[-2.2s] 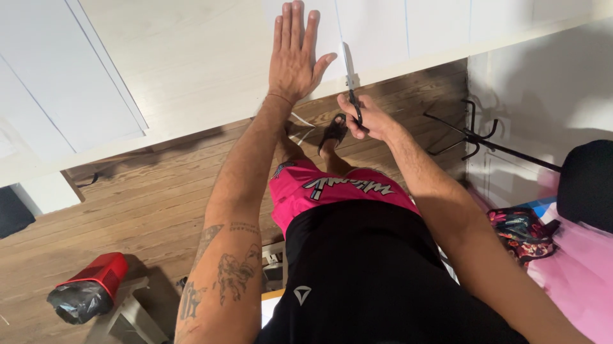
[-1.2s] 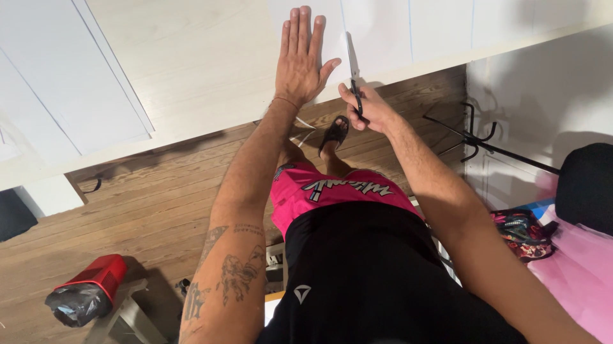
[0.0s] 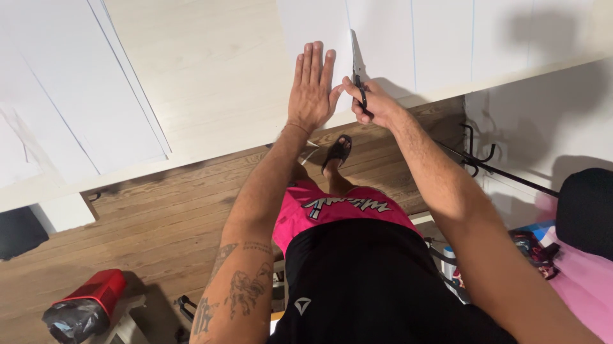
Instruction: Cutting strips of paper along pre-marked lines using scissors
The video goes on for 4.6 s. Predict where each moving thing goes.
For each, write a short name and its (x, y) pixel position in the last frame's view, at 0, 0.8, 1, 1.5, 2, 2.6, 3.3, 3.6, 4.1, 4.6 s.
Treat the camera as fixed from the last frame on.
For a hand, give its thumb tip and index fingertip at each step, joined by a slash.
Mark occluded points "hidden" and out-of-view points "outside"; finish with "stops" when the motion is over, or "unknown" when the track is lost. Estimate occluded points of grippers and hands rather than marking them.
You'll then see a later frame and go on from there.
black-handled scissors: (357, 75) (355, 39) (353, 34) (351, 16) outside outside outside outside (387, 58) (446, 121)
white paper strip: (312, 53) (312, 53) (312, 53) (312, 53) (312, 53) (312, 53) (312, 53) (312, 53) (271, 52) (274, 46)
left hand: (345, 84)/(331, 51) (343, 80)/(331, 48) (341, 81)/(330, 49) (342, 80)/(331, 48) (342, 80)/(330, 47) (342, 80)/(330, 46) (341, 81)/(329, 47) (337, 99)/(322, 62) (284, 126)/(256, 123) (271, 135)/(271, 137)
right hand: (343, 82)/(340, 94) (337, 46)/(343, 61) (335, 39)/(344, 58) (332, 22)/(348, 43) outside/(346, 21) outside outside outside (373, 74)/(382, 81) (436, 132)/(434, 141)

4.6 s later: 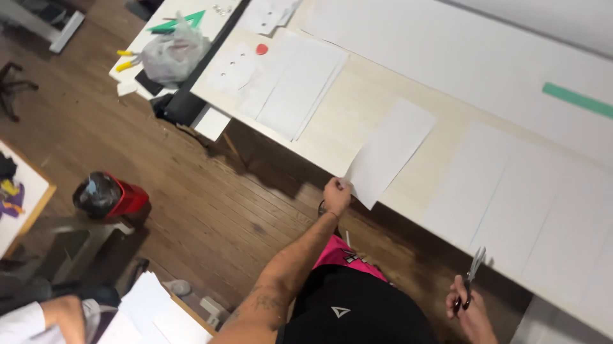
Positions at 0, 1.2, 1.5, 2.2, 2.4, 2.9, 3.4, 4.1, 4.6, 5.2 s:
black-handled scissors: (470, 278) (429, 210) (468, 214) (479, 301) (451, 273) (402, 237) (399, 231) (400, 224) stops
white paper strip: (389, 153) (304, 90) stops
left hand: (348, 183)/(346, 186) (267, 117)/(259, 129) (336, 141)/(325, 127) (435, 206)/(460, 164) (413, 195)/(430, 154) (385, 183)/(400, 145) (382, 185)/(396, 146) stops
right hand: (458, 277)/(451, 288) (406, 215)/(419, 217) (435, 214)/(441, 227) (460, 297)/(455, 307) (441, 269)/(433, 285) (390, 236)/(383, 256) (386, 230)/(383, 247) (384, 223)/(384, 236) stops

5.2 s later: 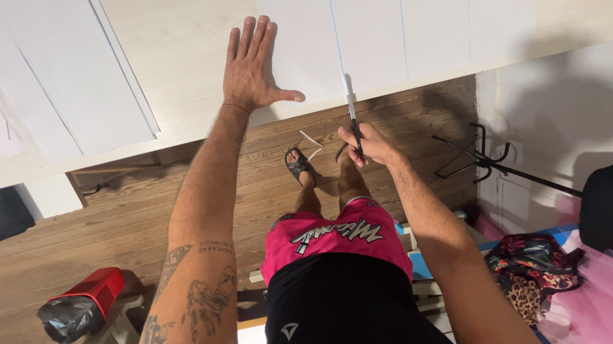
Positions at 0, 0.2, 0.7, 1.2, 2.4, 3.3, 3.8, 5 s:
black-handled scissors: (352, 115) (352, 115) (353, 110) (354, 106) (350, 87) (347, 60) (341, 36) outside
left hand: (303, 101)/(271, 24) (303, 101)/(270, 23) (301, 90)/(265, 20) (329, 59)/(302, 30) (327, 57)/(303, 31) (328, 55)/(303, 28) stops
right hand: (337, 131)/(350, 140) (337, 130)/(349, 139) (337, 127)/(348, 141) (339, 121)/(356, 142) (333, 96)/(350, 119) (329, 67)/(346, 96) (319, 38)/(344, 77) outside/(333, 9)

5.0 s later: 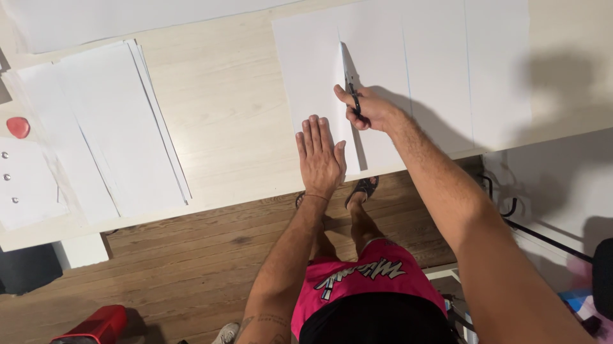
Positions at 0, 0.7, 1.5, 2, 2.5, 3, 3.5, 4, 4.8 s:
black-handled scissors: (351, 84) (343, 53) (347, 44) (374, 101) (411, 109) (366, 140) (357, 139) (355, 141) (438, 252)
white paper sheet with blue lines: (406, 76) (406, 76) (406, 76) (446, 85) (450, 87) (453, 92) stops
white paper strip: (312, 96) (312, 96) (312, 96) (289, 119) (261, 141) (261, 139) (258, 140) (262, 148) (13, 138)
left hand: (344, 142)/(322, 120) (344, 143)/(322, 119) (348, 147)/(325, 123) (306, 172)/(290, 146) (265, 203)/(248, 181) (252, 206)/(241, 190) (227, 208)/(232, 194) (231, 214)/(237, 201) outside
right hand: (330, 85)/(350, 114) (323, 52)/(343, 76) (327, 40)/(343, 62) (362, 121)/(382, 125) (391, 130)/(415, 115) (357, 148)/(370, 162) (350, 149)/(364, 158) (344, 154)/(356, 158) (429, 264)/(433, 274)

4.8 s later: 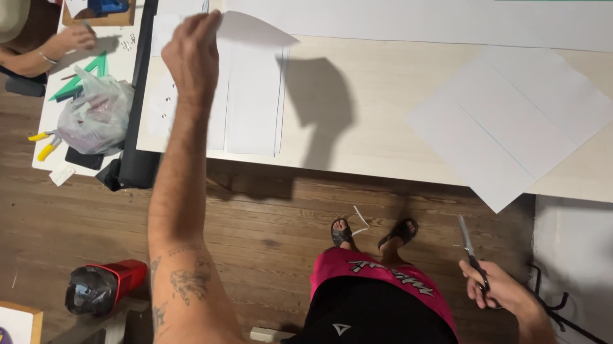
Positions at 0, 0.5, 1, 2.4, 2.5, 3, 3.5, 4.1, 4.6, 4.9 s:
black-handled scissors: (471, 254) (502, 274) (594, 229) (438, 192) (437, 192) (435, 191) (434, 190) (434, 183) stops
white paper sheet with blue lines: (512, 117) (512, 117) (518, 120) (462, 138) stops
white paper strip: (251, 31) (259, 84) (288, 118) stops
left hand: (213, 13)/(220, 12) (283, 141)/(272, 126) (484, 179)/(451, 147) (411, 138)/(394, 116) (410, 137)/(394, 117) (411, 135)/(396, 116) (411, 136)/(395, 115) (411, 135)/(395, 115) (413, 137)/(401, 115) (414, 138)/(406, 117)
right hand: (461, 261)/(462, 278) (486, 280)/(495, 306) (551, 234)/(571, 239) (426, 201)/(427, 212) (425, 200)/(427, 213) (423, 199)/(427, 211) (423, 198)/(431, 212) (423, 188)/(434, 209) (424, 185)/(425, 199) (423, 183)/(421, 196)

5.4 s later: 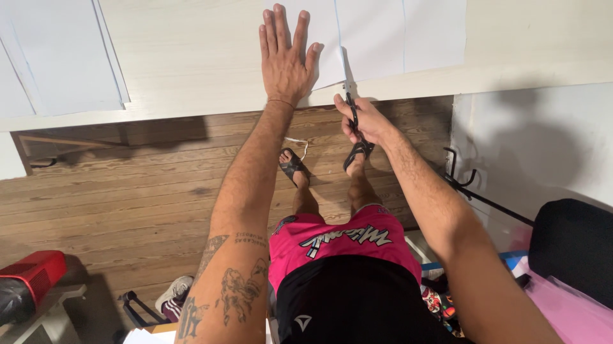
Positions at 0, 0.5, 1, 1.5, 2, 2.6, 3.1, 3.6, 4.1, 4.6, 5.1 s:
black-handled scissors: (349, 93) (349, 85) (354, 87) (353, 85) (350, 72) (350, 55) (347, 34) (345, 11) outside outside outside
white paper sheet with blue lines: (379, 33) (378, 33) (379, 23) (372, 20) stops
left hand: (319, 45)/(304, 11) (320, 44)/(298, 10) (341, 74)/(317, 17) (340, 68)/(315, 17) stops
right hand: (335, 100)/(336, 107) (336, 91)/(340, 94) (342, 96)/(343, 105) (339, 93)/(342, 98) (336, 81)/(339, 92) (335, 61)/(330, 75) (328, 36)/(340, 57) (323, 10)/(339, 34) outside/(334, 9) outside outside

